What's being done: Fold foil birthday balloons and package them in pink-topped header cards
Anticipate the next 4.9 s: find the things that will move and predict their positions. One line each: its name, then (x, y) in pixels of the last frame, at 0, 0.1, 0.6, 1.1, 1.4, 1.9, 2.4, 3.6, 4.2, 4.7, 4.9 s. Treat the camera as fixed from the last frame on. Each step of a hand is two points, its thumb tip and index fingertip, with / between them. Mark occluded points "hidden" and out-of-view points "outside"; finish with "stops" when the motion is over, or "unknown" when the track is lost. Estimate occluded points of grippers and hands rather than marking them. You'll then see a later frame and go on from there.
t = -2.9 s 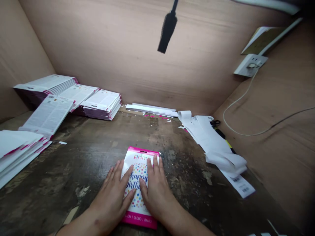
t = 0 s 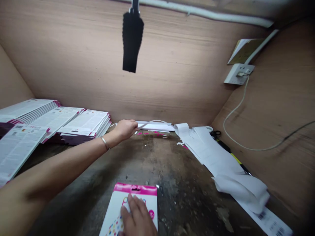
stack of pink-topped birthday balloon packets: (129, 216) outside outside outside outside outside outside outside outside outside outside
white paper band: (153, 123) (161, 134) (139, 216) (148, 235) outside outside outside outside outside outside outside
left hand: (138, 130)/(135, 130) (142, 146)/(137, 146) (108, 215)/(101, 222) outside (109, 235)/(119, 217) outside outside outside outside/(100, 208) outside/(120, 220) outside/(119, 220)
right hand: (127, 216)/(125, 206) (138, 209)/(134, 193) (169, 220)/outside outside outside/(128, 214) outside/(130, 210) (140, 224)/(136, 203) (131, 229)/(129, 222) outside outside/(137, 232) (153, 230)/(152, 209)

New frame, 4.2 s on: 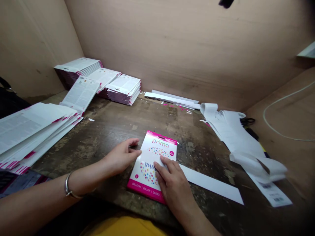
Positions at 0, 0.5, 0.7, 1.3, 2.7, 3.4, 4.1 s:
stack of pink-topped birthday balloon packets: (153, 165) (156, 165) (162, 169) (154, 167) (171, 169) (163, 168) (161, 172)
white paper band: (192, 176) (198, 174) (175, 170) (181, 167) (166, 161) (161, 159) (162, 166)
left hand: (143, 150)/(140, 140) (159, 154)/(154, 148) (160, 158)/(155, 146) (154, 157)/(147, 146) (144, 155)/(157, 163) (143, 150)/(145, 155) (149, 162)/(149, 166)
right hand: (160, 172)/(154, 163) (166, 169)/(166, 156) (181, 154)/(178, 148) (201, 160)/(203, 150) (189, 167)/(180, 156) (172, 164)/(168, 158) (175, 173)/(179, 160)

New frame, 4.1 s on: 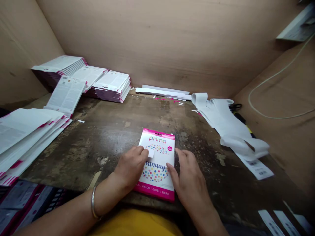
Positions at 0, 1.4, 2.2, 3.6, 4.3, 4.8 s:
white barcode sticker: (271, 224) (271, 224) (271, 224) (271, 224) outside (160, 153)
right hand: (169, 163)/(172, 150) (137, 184)/(142, 156) (149, 185)/(149, 161) (302, 224)/(292, 224) (291, 235)/outside (161, 154)/(162, 160)

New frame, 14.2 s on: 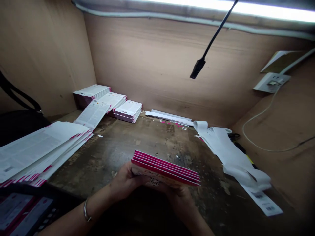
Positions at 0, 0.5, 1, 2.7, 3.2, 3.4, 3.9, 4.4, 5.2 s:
second stack of pink-topped birthday balloon packets: (163, 173) (156, 171) (154, 176) hidden hidden hidden (152, 174) (152, 174) (156, 175)
second white paper band: hidden hidden hidden (174, 117) (173, 117) (174, 115) (190, 141) (176, 153) (161, 162)
left hand: (151, 177)/(155, 171) (148, 179)/(158, 173) (151, 187)/(159, 181) (160, 116)/(160, 114) (160, 115)/(159, 114) (161, 116)/(160, 114) (169, 137)/(169, 139) (151, 139)/(153, 149) (145, 184)/(152, 179)
right hand: (161, 184)/(157, 175) (161, 168)/(155, 164) (162, 169)/(162, 168) unknown

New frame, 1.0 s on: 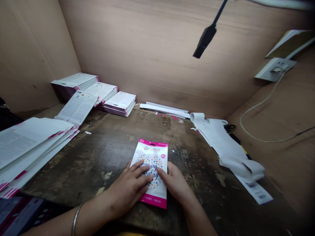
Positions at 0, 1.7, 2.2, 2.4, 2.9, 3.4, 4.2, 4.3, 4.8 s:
second white paper band: hidden (170, 109) (170, 109) (170, 107) (188, 136) (173, 149) (157, 159) (157, 163) (185, 177)
left hand: (146, 187)/(155, 179) (156, 108)/(155, 106) (155, 107)/(154, 106) (156, 108)/(156, 106) (165, 132)/(165, 134) (144, 136)/(147, 147) (139, 185)/(146, 179) (139, 188)/(145, 182) (136, 187)/(142, 179)

